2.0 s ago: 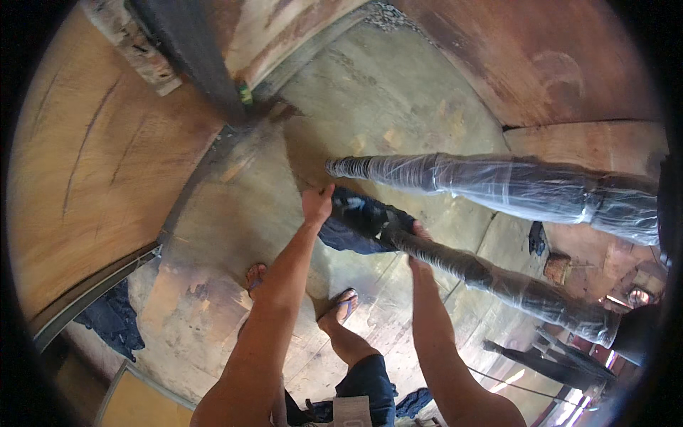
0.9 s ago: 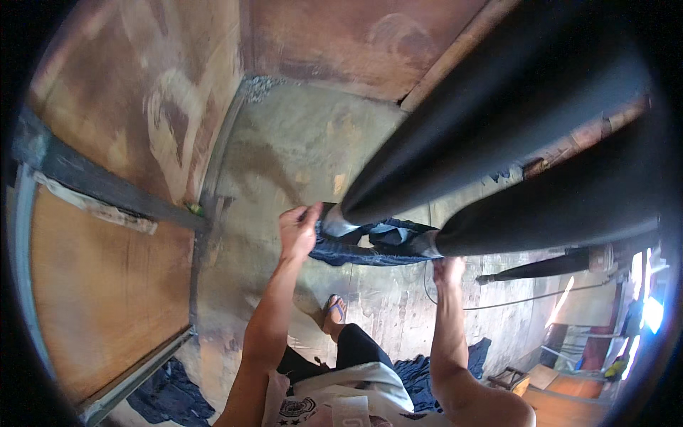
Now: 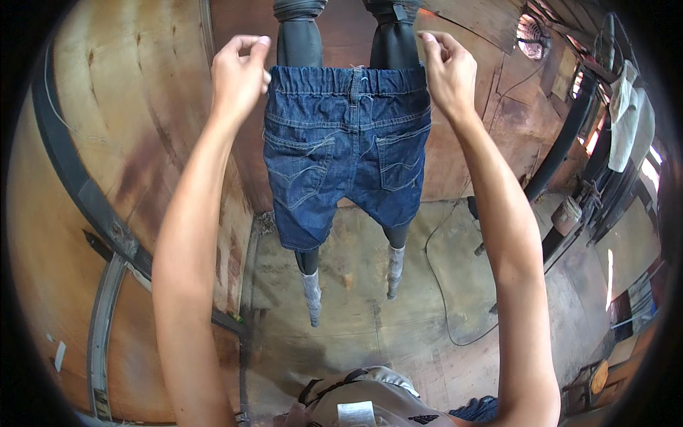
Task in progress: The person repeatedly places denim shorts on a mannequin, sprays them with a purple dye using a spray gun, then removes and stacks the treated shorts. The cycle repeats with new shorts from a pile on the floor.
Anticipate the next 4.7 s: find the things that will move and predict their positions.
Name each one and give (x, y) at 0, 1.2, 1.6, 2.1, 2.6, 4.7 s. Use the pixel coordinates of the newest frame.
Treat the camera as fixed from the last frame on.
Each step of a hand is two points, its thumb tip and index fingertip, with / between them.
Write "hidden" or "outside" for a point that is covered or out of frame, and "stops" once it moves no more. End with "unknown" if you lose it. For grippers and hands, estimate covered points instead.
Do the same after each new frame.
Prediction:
left hand: (277, 50)/(275, 56) (261, 130)/(268, 131) outside outside outside unknown
right hand: (418, 42)/(419, 45) outside/(509, 8) outside (316, 66)/(344, 67) (319, 60)/(352, 69) (478, 114)/(479, 105)

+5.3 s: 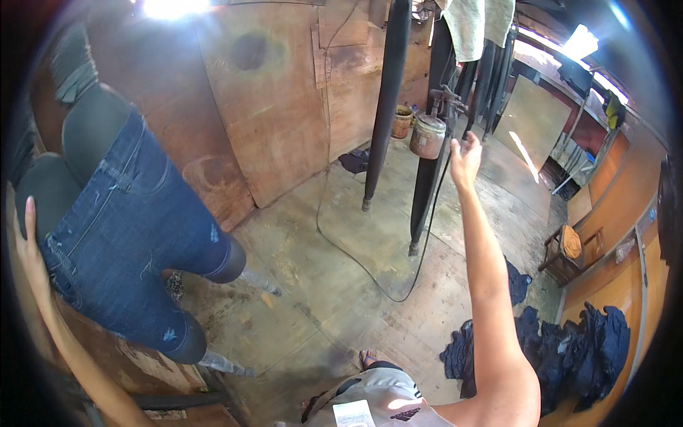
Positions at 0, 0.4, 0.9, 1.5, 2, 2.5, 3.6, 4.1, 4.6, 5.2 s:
blue denim shorts: (128, 240) (133, 241) (137, 250) (132, 247) (132, 244) (145, 234) (141, 235) (140, 265) (139, 258) (136, 255)
black inflatable leg mannequin: (91, 192) (94, 192) (93, 206) (91, 199) (96, 191) (108, 179) (104, 186) (99, 213) (99, 199) (99, 193)
spray gun with canister: (433, 128) (423, 126) (441, 145) (317, 347) (285, 336) (317, 318) (273, 364) (267, 382) (260, 382) (256, 390)
right hand: (451, 143)/(465, 136) (437, 114)/(439, 106) (457, 110)/(448, 111) (313, 323)/(313, 305) (289, 327)/(285, 288) (351, 326)/(332, 275) (268, 353)/(262, 322) (241, 372)/(240, 343) (245, 375)/(245, 343) (244, 391)/(240, 358)

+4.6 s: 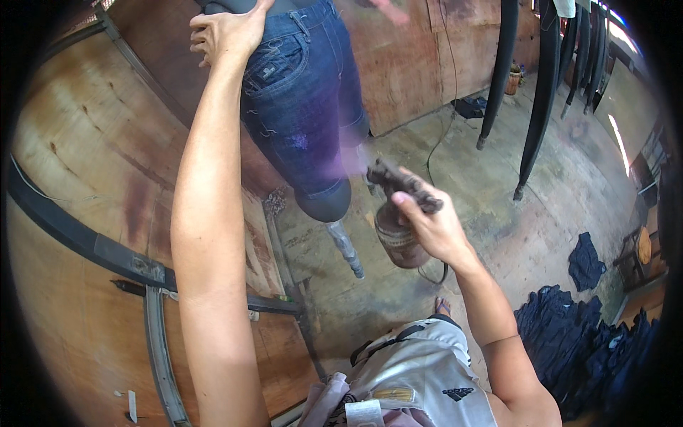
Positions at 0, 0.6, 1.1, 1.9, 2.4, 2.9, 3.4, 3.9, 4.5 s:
blue denim shorts: (304, 96) (299, 95) (298, 90) (299, 87) (304, 88) (297, 78) (293, 86) stops
black inflatable leg mannequin: (290, 32) (285, 33) (266, 39) (260, 20) (264, 27) (260, 22) (260, 22) (264, 16) (267, 17)
spray gun with canister: (401, 216) (395, 224) (444, 251) (464, 102) (470, 115) (469, 161) (462, 158) (421, 127) (412, 171)
left hand: outside/(197, 23) (263, 0)/(193, 24) (190, 34)/(167, 27) (219, 11)/(188, 30) (190, 33)/(199, 37) (191, 29)/(204, 33) (194, 25)/(193, 30) (211, 16)/(190, 29) (221, 14)/(192, 26)
right hand: (394, 198)/(396, 175) (385, 220)/(388, 190) (439, 232)/(439, 213) (478, 104)/(468, 75) (484, 119)/(473, 93) (457, 138)/(450, 126) (447, 123)/(442, 120) (431, 125)/(428, 99) (427, 171)/(416, 139)

